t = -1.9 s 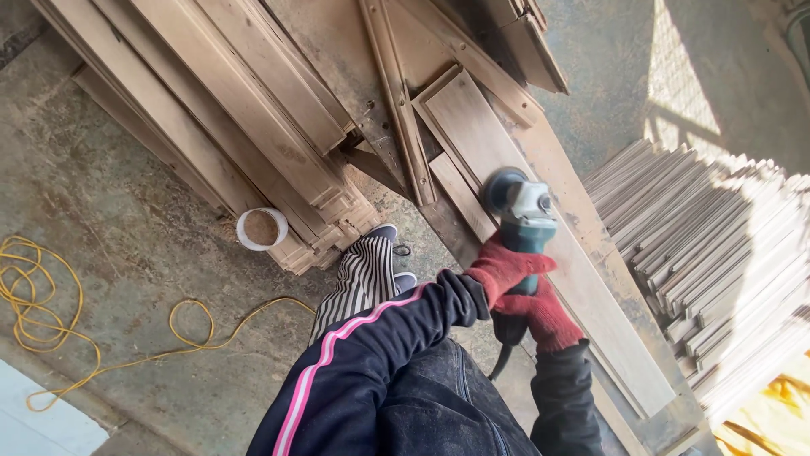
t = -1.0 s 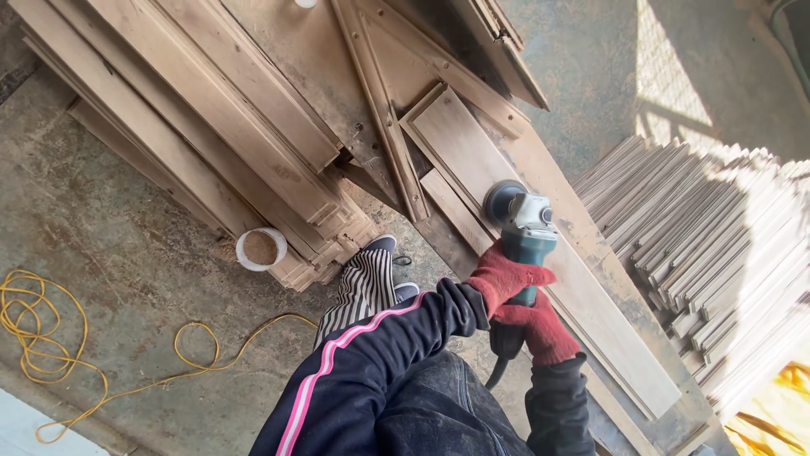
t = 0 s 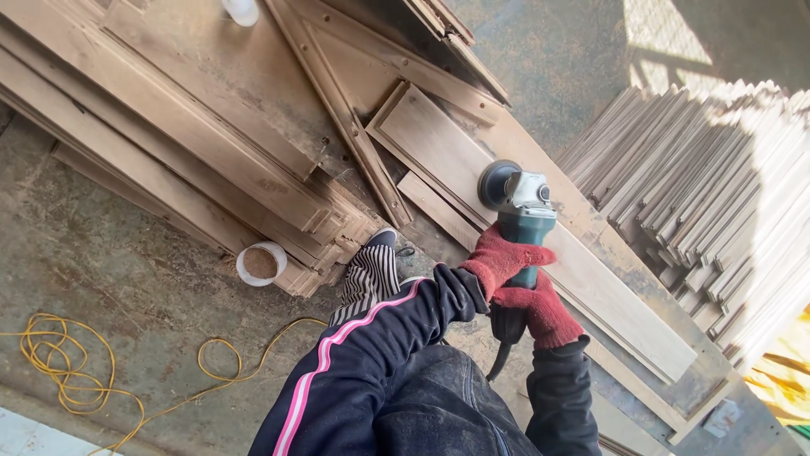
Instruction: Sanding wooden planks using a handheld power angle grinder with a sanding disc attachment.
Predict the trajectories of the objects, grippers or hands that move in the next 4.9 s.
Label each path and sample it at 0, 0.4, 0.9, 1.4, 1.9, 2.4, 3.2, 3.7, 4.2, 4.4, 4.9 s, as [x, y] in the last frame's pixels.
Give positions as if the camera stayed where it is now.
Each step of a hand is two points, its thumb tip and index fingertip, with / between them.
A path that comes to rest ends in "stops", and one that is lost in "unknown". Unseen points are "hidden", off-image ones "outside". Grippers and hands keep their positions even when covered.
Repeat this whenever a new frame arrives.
teal angle grinder with sanding disc: [524, 228] [451, 157] [554, 254] [529, 240] [409, 149] [509, 245] [523, 270] [459, 194] [474, 178] [500, 214] [430, 146]
left hand: [550, 254]/[523, 230] [478, 168]/[444, 156] [577, 289]/[550, 260] [553, 273]/[525, 247] [440, 170]/[403, 156] [535, 271]/[510, 247] [548, 299]/[522, 269] [489, 218]/[464, 200] [506, 201]/[478, 181] [530, 234]/[503, 214] [473, 164]/[437, 147]
right hand: [486, 298]/[494, 271] [426, 233]/[436, 201] [508, 312]/[523, 290] [485, 301]/[501, 277] [391, 229]/[406, 199] [468, 311]/[480, 288] [477, 331]/[490, 305] [430, 272]/[439, 245] [449, 264]/[457, 233] [464, 290]/[470, 263] [414, 232]/[419, 200]

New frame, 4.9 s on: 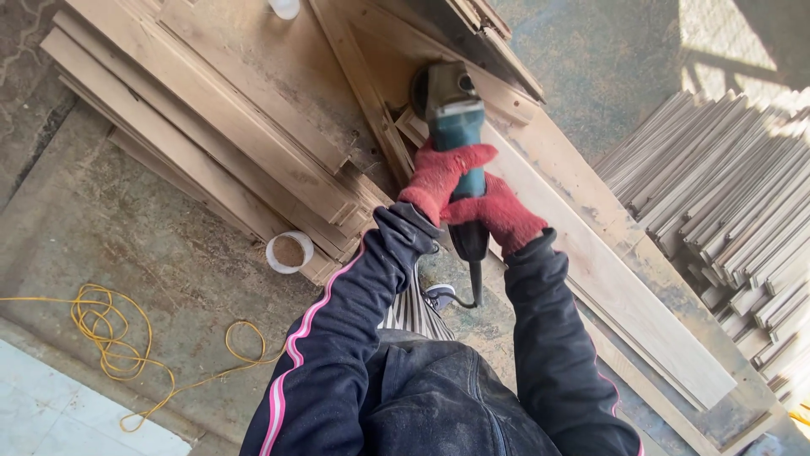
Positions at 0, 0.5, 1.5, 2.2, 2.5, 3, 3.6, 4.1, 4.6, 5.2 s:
teal angle grinder with sanding disc: [457, 134] [576, 272] [500, 173] [503, 200] [434, 132] [564, 265] [478, 196] [475, 187] [549, 263] [457, 127]
left hand: [500, 153]/[465, 137] [594, 301]/[570, 272] [527, 193]/[503, 173] [532, 224]/[507, 203] [468, 148]/[444, 133] [586, 296]/[564, 264] [512, 215]/[487, 194] [509, 209]/[487, 187] [576, 291]/[551, 262] [492, 145]/[458, 130]
right hand: [438, 219]/[445, 188] [527, 334]/[536, 305] [466, 254]/[472, 221] [472, 280]/[479, 246] [410, 220]/[418, 190] [518, 332]/[525, 301] [443, 273]/[451, 243] [437, 268]/[449, 238] [501, 326]/[512, 295] [427, 206]/[439, 180]

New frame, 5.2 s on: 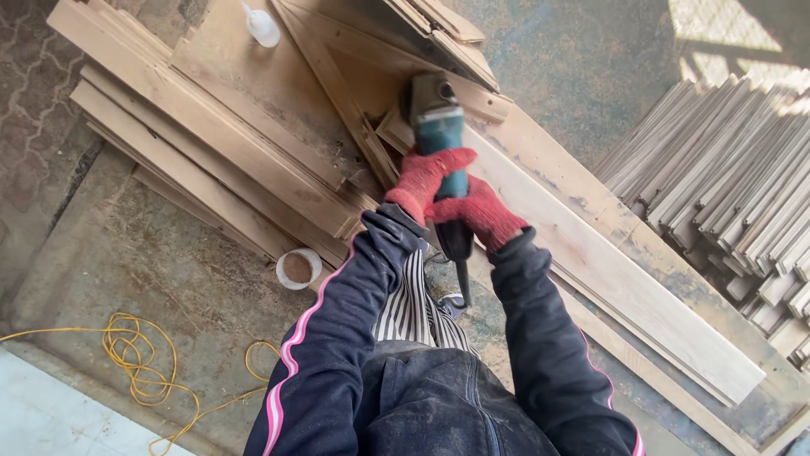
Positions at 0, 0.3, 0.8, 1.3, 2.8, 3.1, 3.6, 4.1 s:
teal angle grinder with sanding disc: [440, 139] [565, 235] [519, 210] [446, 143] [491, 221] [455, 175] [451, 163] [441, 151]
left hand: [476, 152]/[444, 141] [591, 260]/[565, 236] [548, 232]/[522, 212] [473, 161]/[448, 148] [522, 236]/[499, 215] [489, 176]/[463, 166] [482, 162]/[459, 160] [475, 149]/[452, 145]
right hand: [418, 217]/[429, 191] [517, 297]/[527, 270] [483, 281]/[491, 252] [418, 219]/[430, 194] [475, 294]/[478, 268] [449, 254]/[451, 224] [455, 238]/[454, 212] [445, 232]/[445, 204]

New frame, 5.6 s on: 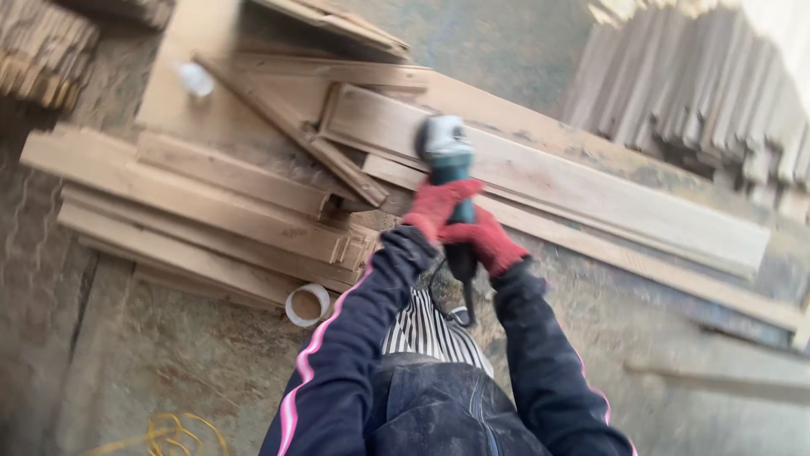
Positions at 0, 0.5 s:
teal angle grinder with sanding disc: [449, 171] [601, 216]
left hand: [475, 187]/[456, 174] [615, 249]/[598, 226]
right hand: [432, 239]/[440, 216] [551, 267]/[568, 247]

